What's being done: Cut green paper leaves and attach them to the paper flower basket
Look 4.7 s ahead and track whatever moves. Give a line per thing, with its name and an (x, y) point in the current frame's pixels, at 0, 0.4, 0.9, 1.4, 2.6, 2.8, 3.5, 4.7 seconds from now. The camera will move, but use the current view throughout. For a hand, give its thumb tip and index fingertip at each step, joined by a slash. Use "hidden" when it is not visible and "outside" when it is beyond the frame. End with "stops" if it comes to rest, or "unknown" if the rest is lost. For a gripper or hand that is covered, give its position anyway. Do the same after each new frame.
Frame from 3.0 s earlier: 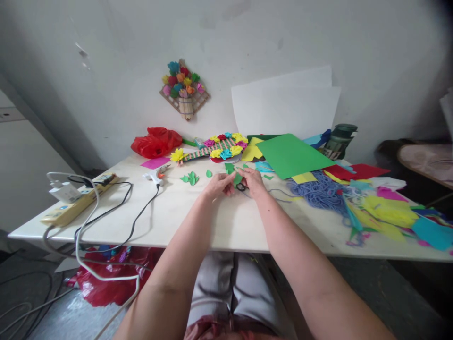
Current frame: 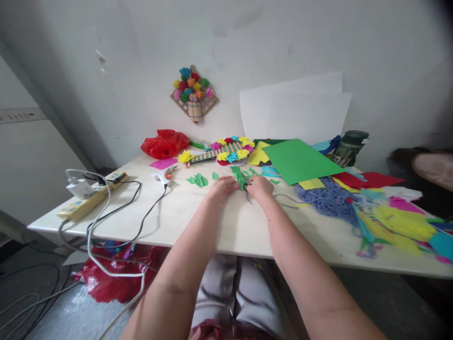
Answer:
green paper strip: (239, 177) (239, 177) (241, 176) (239, 174) (226, 174) stops
left hand: (235, 179)/(232, 177) (236, 179)/(232, 176) (237, 179)/(235, 177) (239, 178)/(242, 179) (225, 173)/(225, 174) (226, 172)/(223, 172) (223, 167)/(223, 167) (233, 175)/(233, 179)
right hand: (250, 186)/(249, 181) (250, 187)/(249, 179) (241, 186)/(247, 182) (246, 181)/(247, 175) (242, 181)/(245, 174) (246, 185)/(249, 177) (254, 184)/(250, 182) (242, 177)/(244, 176)

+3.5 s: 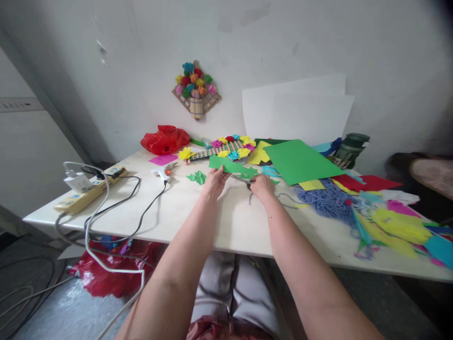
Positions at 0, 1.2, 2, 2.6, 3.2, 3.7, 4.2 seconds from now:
left hand: (224, 165)/(224, 165) (233, 173)/(233, 177) (236, 175)/(237, 178) (235, 174)/(236, 178) (235, 173)/(235, 178) (232, 171)/(232, 175) (241, 172)/(241, 177)
right hand: (254, 183)/(251, 181) (243, 176)/(245, 175) (244, 177)/(243, 172) (244, 177)/(240, 171) (245, 176)/(240, 170) (243, 177)/(239, 171) (245, 177)/(250, 176)

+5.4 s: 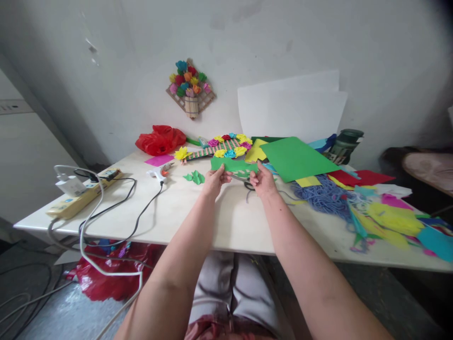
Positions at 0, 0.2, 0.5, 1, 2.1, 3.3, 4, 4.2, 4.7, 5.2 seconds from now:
green paper strip: (234, 165) (233, 165) (239, 170) (242, 172) (247, 172) (244, 169) (244, 161) stops
left hand: (226, 164)/(228, 173) (230, 165)/(233, 173) (231, 170)/(232, 173) (235, 176)/(233, 177) (239, 178)/(241, 175) (232, 167)/(234, 174) (230, 171)/(228, 174) (230, 173)/(228, 175) (234, 175)/(232, 174) (238, 177)/(236, 181)
right hand: (255, 160)/(254, 166) (248, 161)/(247, 170) (241, 170)/(244, 174) (239, 175)/(242, 177) (245, 173)/(249, 174) (240, 167)/(244, 174) (238, 169)/(250, 166) (240, 169)/(251, 164) (236, 171)/(241, 174) (240, 172)/(243, 177)

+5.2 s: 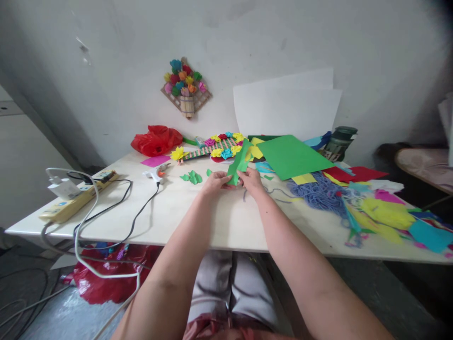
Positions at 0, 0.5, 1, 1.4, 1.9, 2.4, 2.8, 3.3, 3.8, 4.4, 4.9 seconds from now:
left hand: (235, 176)/(233, 180) (232, 175)/(229, 174) (228, 175)/(223, 175) (230, 174)/(228, 173) (233, 173)/(231, 174) (233, 172)/(230, 175) (233, 172)/(228, 174) (232, 171)/(229, 173) (235, 169)/(230, 172) (232, 167)/(222, 160) (234, 170)/(232, 171)
right hand: (236, 171)/(240, 176) (235, 168)/(242, 169) (233, 178)/(236, 172) (233, 173)/(238, 174) (235, 168)/(240, 172) (234, 169)/(240, 171) (234, 169)/(240, 171) (233, 169)/(239, 172) (234, 169)/(240, 171) (235, 167)/(241, 166) (237, 166)/(243, 167)

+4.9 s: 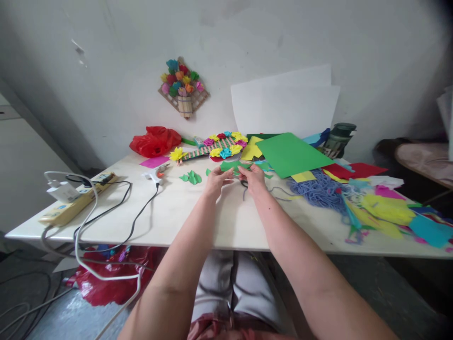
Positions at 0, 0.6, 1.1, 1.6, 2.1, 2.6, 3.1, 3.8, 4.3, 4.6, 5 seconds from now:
green paper strip: (234, 166) (231, 167) (224, 164) (232, 167) (231, 167) (229, 167) (230, 165) (222, 165) (222, 166) (223, 166) (219, 163)
left hand: (234, 169)/(231, 170) (231, 168)/(228, 174) (220, 163)/(219, 168) (231, 168)/(229, 172) (229, 168)/(228, 173) (220, 163)/(223, 167) (217, 160)/(223, 169) (221, 166)/(219, 170) (216, 166)/(216, 169) (217, 167)/(214, 170) (212, 167)/(212, 168)
right hand: (236, 165)/(242, 166) (237, 166)/(237, 158) (250, 162)/(252, 165) (235, 165)/(238, 173) (234, 164)/(234, 175) (234, 164)/(233, 174) (237, 163)/(238, 174) (240, 174)/(237, 172) (247, 181)/(246, 179) stops

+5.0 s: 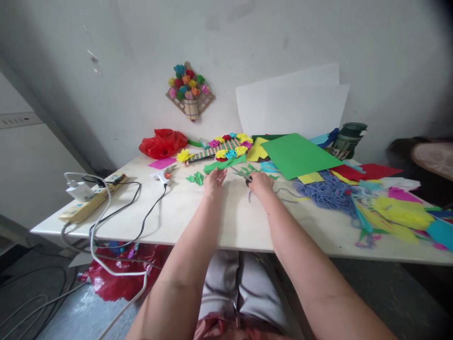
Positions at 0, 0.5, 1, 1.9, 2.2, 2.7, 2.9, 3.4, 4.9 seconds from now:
black-handled scissors: (245, 177) (244, 175) (242, 181) (239, 177) (239, 177) (238, 177) (238, 177) (237, 176) (235, 175)
right hand: (252, 182)/(249, 179) (240, 181)/(246, 176) (237, 184)/(241, 184) (235, 180)/(240, 184) stops

